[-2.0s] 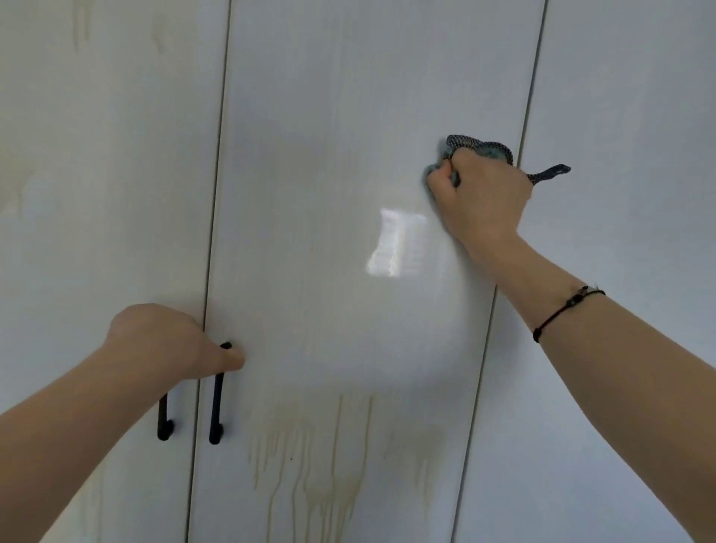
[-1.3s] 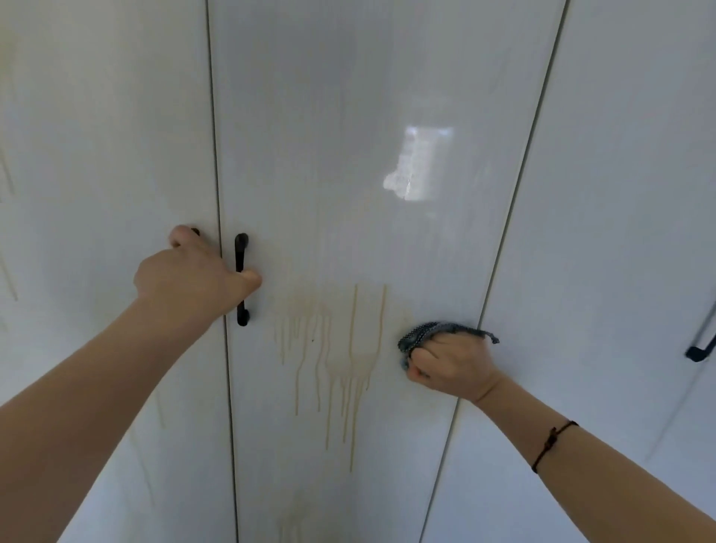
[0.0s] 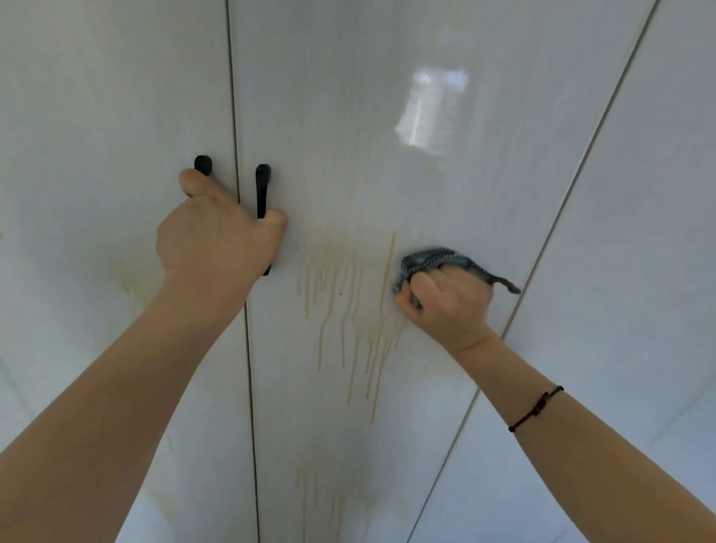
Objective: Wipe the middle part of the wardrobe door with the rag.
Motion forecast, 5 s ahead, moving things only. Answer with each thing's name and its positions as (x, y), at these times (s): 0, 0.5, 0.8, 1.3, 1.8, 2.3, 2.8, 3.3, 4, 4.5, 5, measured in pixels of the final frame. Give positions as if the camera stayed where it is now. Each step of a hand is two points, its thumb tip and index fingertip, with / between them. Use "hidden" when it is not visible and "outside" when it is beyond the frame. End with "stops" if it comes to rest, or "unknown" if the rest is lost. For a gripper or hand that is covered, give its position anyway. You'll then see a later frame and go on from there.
gray-blue cleaning rag: (433, 264) (478, 232) (421, 197) (465, 284) (341, 280) (432, 162) (371, 307) (339, 145) (438, 152) (382, 173) (332, 293)
left hand: (255, 207)/(195, 194) (259, 207)/(198, 199) (259, 206)/(193, 190) (260, 210)/(202, 196) (259, 210)/(200, 201) (261, 210)/(202, 204) (262, 212)/(202, 204) (265, 208)/(199, 194) (260, 207)/(196, 198) (259, 203)/(198, 202) (204, 220)/(197, 218)
right hand: (417, 282)/(427, 303) (469, 232)/(470, 257) (403, 211)/(402, 239) (458, 280)/(456, 303) (328, 291)/(340, 314) (417, 168)/(420, 197) (360, 313)/(372, 332) (321, 165)/(333, 196) (419, 169)/(424, 201) (344, 183)/(369, 201) (319, 297)/(332, 301)

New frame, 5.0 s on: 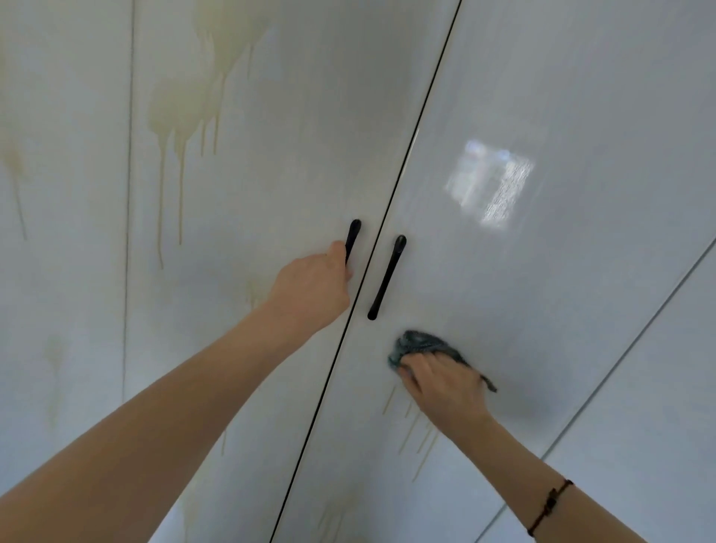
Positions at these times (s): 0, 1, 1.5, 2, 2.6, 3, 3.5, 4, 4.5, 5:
gray-blue cleaning rag: (420, 347) (369, 354) (355, 289) (392, 155) (374, 214) (383, 176) (359, 285) (459, 311) (343, 384) (357, 346)
left hand: (341, 265)/(334, 262) (328, 290)/(331, 281) (336, 292)/(337, 281) (330, 288)/(334, 283) (315, 301)/(333, 286) (313, 304)/(330, 293) (321, 297)/(340, 285) (353, 297)/(333, 292) (339, 306)/(337, 290) (329, 320)/(340, 298)
right hand: (409, 348)/(417, 354) (345, 404)/(362, 336) (337, 312)/(378, 261) (393, 176)/(393, 170) (382, 213)/(389, 201) (382, 189)/(392, 169) (352, 299)/(363, 277) (466, 311)/(462, 311) (331, 391)/(338, 404) (340, 345)/(345, 363)

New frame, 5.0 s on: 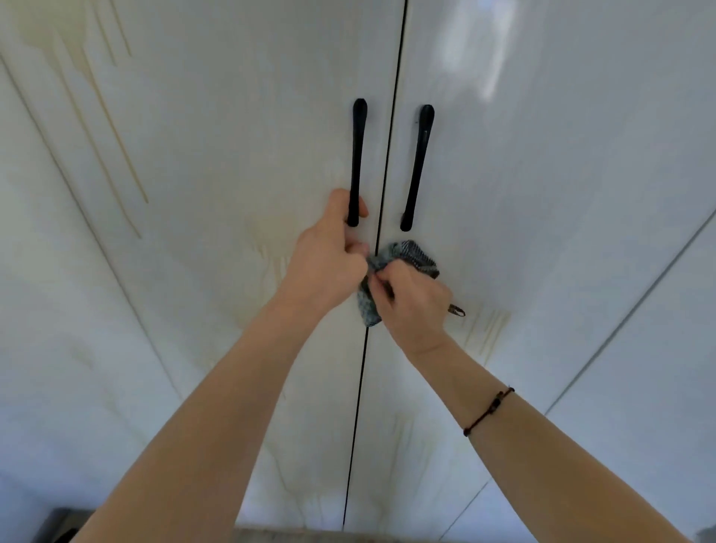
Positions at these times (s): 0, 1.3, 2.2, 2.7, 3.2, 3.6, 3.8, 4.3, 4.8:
gray-blue cleaning rag: (394, 265) (503, 260) (485, 377) (533, 349) (636, 263) (571, 369) (652, 265) (562, 384) (573, 381)
left hand: (356, 245)/(363, 215) (407, 224)/(360, 213) (409, 224)/(356, 210) (412, 225)/(361, 211) (417, 224)/(363, 213) (408, 226)/(354, 193) (415, 215)/(387, 212) (408, 214)/(384, 228) (409, 214)/(391, 241)
right hand: (375, 270)/(386, 288) (488, 268)/(494, 290) (480, 371)/(490, 383) (528, 353)/(530, 368) (636, 270)/(632, 276) (576, 360)/(579, 371) (657, 269)/(656, 275) (564, 382)/(574, 388) (584, 379)/(590, 388)

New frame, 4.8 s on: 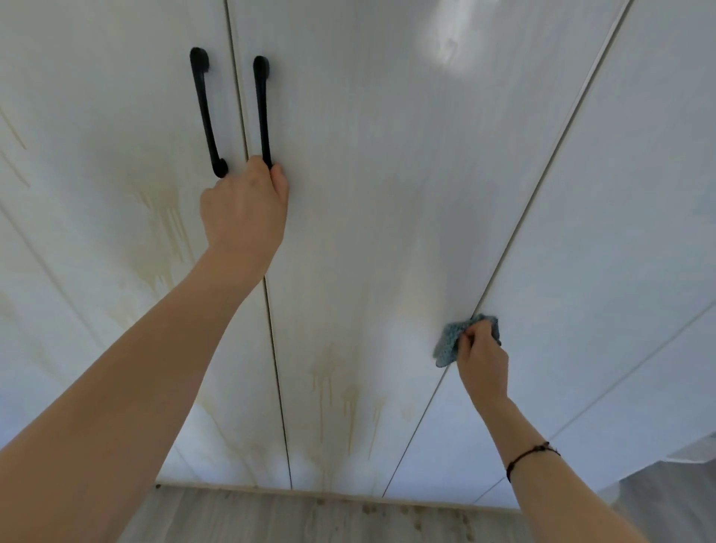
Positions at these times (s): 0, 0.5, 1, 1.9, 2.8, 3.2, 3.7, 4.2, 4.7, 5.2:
gray-blue cleaning rag: (460, 335) (367, 250) (318, 208) (292, 320) (303, 322) (288, 308) (294, 346) (285, 323) (320, 332) (335, 335)
left hand: (270, 164)/(258, 190) (252, 215)/(238, 232) (226, 266)/(230, 208) (215, 257)/(228, 220) (236, 321)/(239, 288) (236, 319)/(240, 289) (234, 319)/(237, 290) (239, 321)/(234, 290) (255, 305)/(243, 290) (254, 321)/(247, 308)
right hand: (470, 333)/(472, 340) (348, 257)/(362, 269) (292, 215)/(307, 208) (277, 324)/(277, 330) (283, 324)/(295, 326) (270, 306)/(285, 310) (283, 354)/(290, 361) (272, 333)/(279, 342) (297, 337)/(306, 346) (317, 335)/(329, 341)

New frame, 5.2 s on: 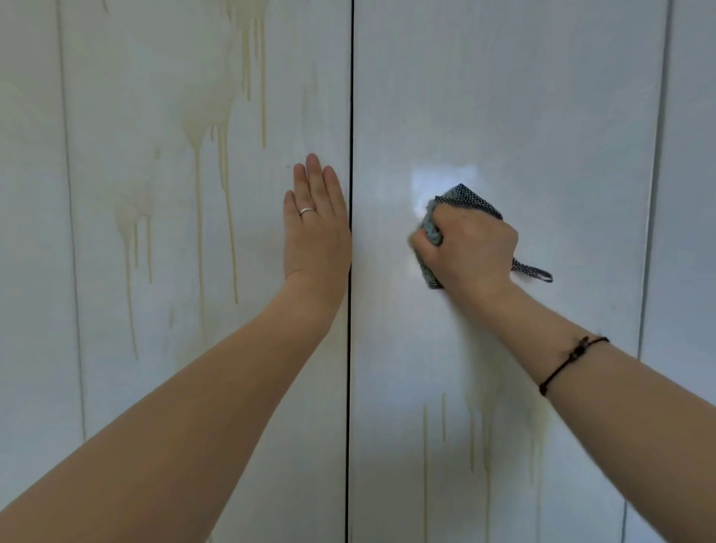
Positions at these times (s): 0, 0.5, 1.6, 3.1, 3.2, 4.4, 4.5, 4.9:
gray-blue cleaning rag: (453, 215) (461, 334) (465, 337) (589, 238) (609, 234) (486, 402) (454, 345) (412, 463)
left hand: (325, 223)/(324, 168) (328, 254)/(327, 201) (325, 265)/(322, 213) (322, 263)/(317, 217) (323, 262)/(316, 216) (332, 297)/(334, 250) stops
right hand: (423, 229)/(441, 240) (437, 339)/(461, 350) (431, 351)/(447, 368) (574, 225)/(583, 262) (585, 234)/(589, 266) (458, 418)/(480, 446) (435, 358)/(448, 386) (390, 478)/(406, 500)

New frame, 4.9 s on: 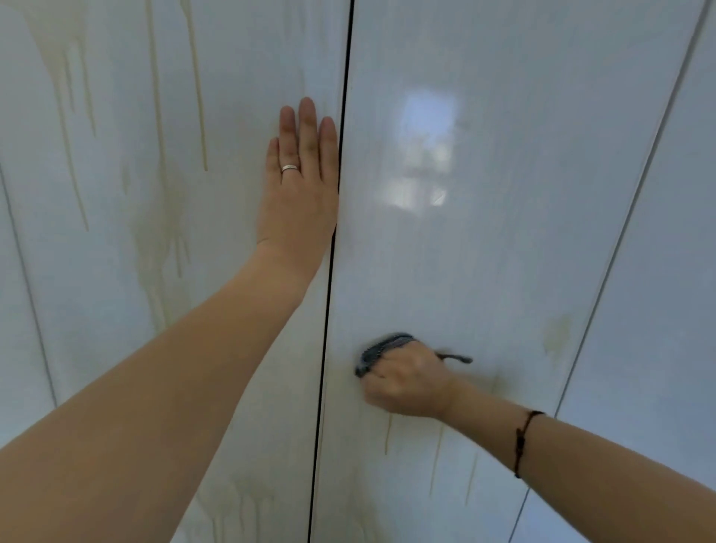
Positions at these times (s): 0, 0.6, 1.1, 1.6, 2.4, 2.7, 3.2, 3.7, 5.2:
gray-blue cleaning rag: (386, 348) (353, 363) (322, 353) (550, 327) (460, 353) (547, 225) (479, 354) (487, 435) (526, 474)
left hand: (315, 172)/(323, 114) (317, 177)/(324, 116) (311, 174)/(317, 116) (311, 169)/(314, 109) (307, 173)/(307, 117) (305, 170)/(305, 115) (309, 171)/(310, 117) (302, 285)/(303, 242) (305, 425)/(310, 383)
right hand: (364, 361)/(378, 379) (335, 381)/(349, 396) (313, 359)/(322, 375) (549, 307)/(534, 334) (450, 342)/(449, 371) (513, 221)/(517, 246) (457, 357)/(468, 383) (484, 413)/(478, 439) (527, 465)/(521, 486)

